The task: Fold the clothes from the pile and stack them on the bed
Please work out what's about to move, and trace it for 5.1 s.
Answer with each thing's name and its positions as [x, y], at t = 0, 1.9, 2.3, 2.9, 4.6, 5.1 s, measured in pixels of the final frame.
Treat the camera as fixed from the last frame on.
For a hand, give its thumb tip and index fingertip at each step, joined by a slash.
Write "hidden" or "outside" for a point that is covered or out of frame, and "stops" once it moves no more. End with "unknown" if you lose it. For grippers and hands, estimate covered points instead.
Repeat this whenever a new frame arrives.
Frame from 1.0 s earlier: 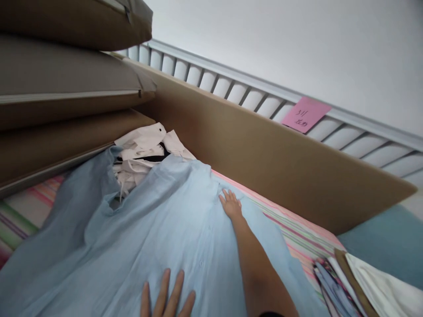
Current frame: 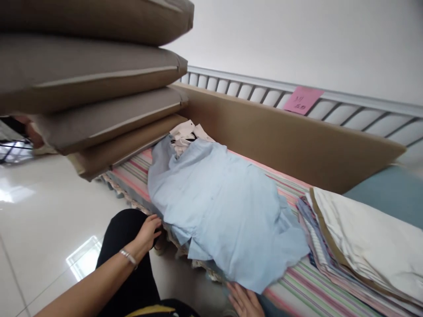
light blue shirt: [221, 210] [222, 202] [221, 203] [210, 202] [204, 203] [203, 203]
left hand: [161, 220]/[161, 216] [177, 216]/[176, 222] [174, 231]/[166, 234] [166, 217]/[162, 213] [225, 236]/[236, 229] [227, 232]/[236, 229]
right hand: [238, 286]/[236, 283] [222, 246]/[223, 247] [215, 258]/[215, 266] [249, 274]/[237, 273] [287, 212]/[292, 212] [289, 220]/[295, 225]

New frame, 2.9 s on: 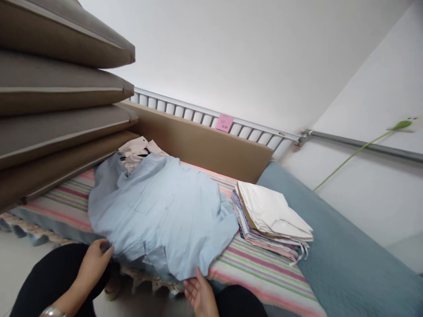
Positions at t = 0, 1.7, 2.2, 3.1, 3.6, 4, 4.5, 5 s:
light blue shirt: [165, 214] [162, 219] [162, 219] [150, 210] [153, 210] [149, 207] [140, 204] [146, 214]
left hand: [114, 244]/[109, 241] [180, 242]/[189, 232] [181, 237]/[189, 232] [179, 202]/[180, 209] [178, 197]/[181, 205] [167, 182]/[171, 188] [150, 174]/[155, 176] [148, 174]/[150, 175]
right hand: [198, 265]/[192, 272] [226, 206]/[229, 205] [229, 212]/[232, 215] [198, 198]/[199, 201] [211, 193]/[214, 195] [213, 183]/[213, 186] [191, 178]/[190, 180] [187, 184]/[188, 184]

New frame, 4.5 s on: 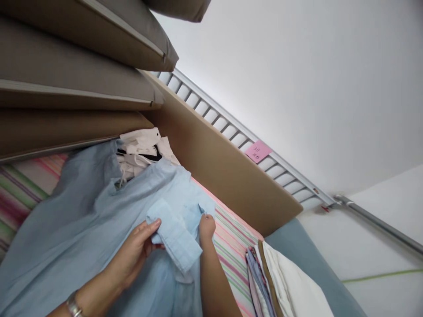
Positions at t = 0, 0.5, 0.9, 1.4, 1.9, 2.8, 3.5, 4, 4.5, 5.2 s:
light blue shirt: [119, 233] [122, 263] [122, 281] [121, 277] [123, 277] [133, 223] [127, 224] [127, 226] [127, 228] [123, 226]
left hand: [163, 219]/[169, 223] [157, 213]/[159, 214] [152, 216]/[152, 219] [153, 226]/[150, 229] [154, 227]/[148, 230] [159, 220]/[153, 225] [163, 221]/[157, 231] [164, 222]/[159, 233] [165, 224]/[159, 237] [165, 224]/[157, 239]
right hand: [205, 213]/[202, 216] [202, 229]/[201, 226] outside outside [192, 306]/[196, 285] [204, 216]/[209, 214] [195, 199]/[196, 201] [198, 197]/[198, 201] [202, 199]/[199, 200] [197, 192]/[194, 189]

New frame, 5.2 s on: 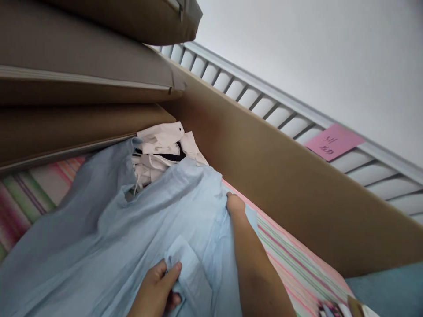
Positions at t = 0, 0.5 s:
right hand: [231, 200]/[227, 196] [246, 203]/[243, 199]

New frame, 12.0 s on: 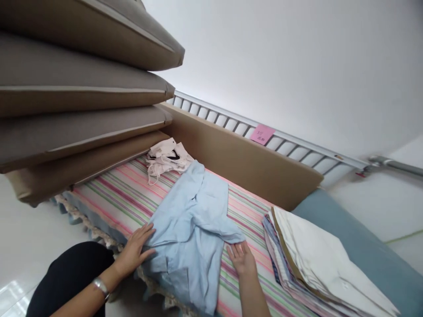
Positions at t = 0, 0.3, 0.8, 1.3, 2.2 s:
left hand: [153, 246]/[155, 230] [140, 239]/[142, 228] [137, 245]/[137, 244] [138, 245]/[137, 245] [138, 250]/[130, 254]

